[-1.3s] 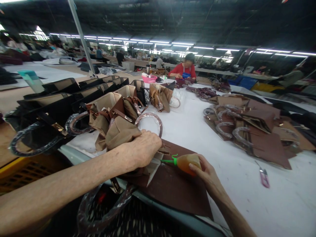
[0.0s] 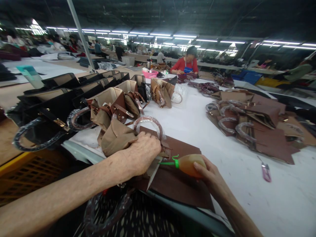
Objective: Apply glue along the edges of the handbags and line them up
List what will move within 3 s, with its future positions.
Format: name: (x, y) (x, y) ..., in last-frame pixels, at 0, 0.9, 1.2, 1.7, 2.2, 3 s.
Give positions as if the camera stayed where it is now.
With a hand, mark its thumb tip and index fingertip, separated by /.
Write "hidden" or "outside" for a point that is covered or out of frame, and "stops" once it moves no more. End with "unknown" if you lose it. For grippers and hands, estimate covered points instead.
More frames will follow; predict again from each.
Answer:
glue bottle with green nozzle: (191, 165) (191, 179) (190, 176) (191, 189) (192, 188) (195, 193)
right hand: (194, 162)/(191, 160) (195, 177)/(191, 169) (195, 174)/(191, 169) (195, 187)/(189, 180) (196, 183)/(188, 181) (197, 192)/(196, 180)

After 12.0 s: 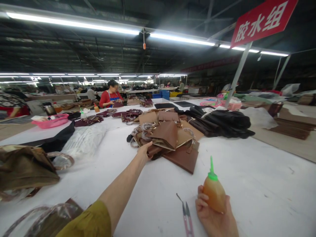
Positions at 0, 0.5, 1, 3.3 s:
brown handbag with wrapped handles: (163, 135) (165, 137) (165, 137) (113, 194)
left hand: (153, 140)/(149, 143) (154, 144)/(153, 145) (156, 145)/(152, 144) (172, 150)/(173, 152)

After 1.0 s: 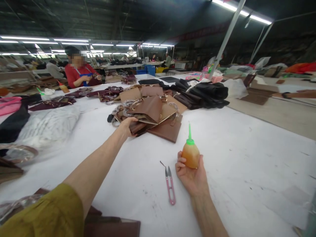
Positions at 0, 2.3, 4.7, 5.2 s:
brown handbag with wrapped handles: (147, 112) (91, 175) stops
brown handbag with wrapped handles: (167, 129) (170, 127) (75, 142) (75, 142)
taupe handbag with gold clasp: (167, 112) (167, 112) (137, 121) (144, 148)
reddish-brown handbag: (152, 92) (152, 92) (152, 92) (127, 100)
left hand: (138, 121)/(135, 121) (156, 125)/(157, 127) (155, 113)/(155, 108) (91, 78)/(89, 89)

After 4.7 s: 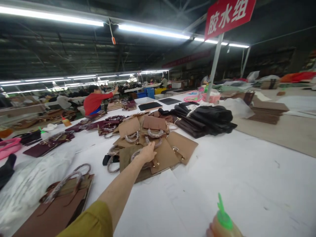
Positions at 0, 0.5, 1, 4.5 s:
taupe handbag with gold clasp: (136, 165) (146, 212) stops
reddish-brown handbag: (155, 125) (117, 154) hidden hidden
left hand: (156, 153)/(156, 145) (73, 147)/(69, 161) unknown

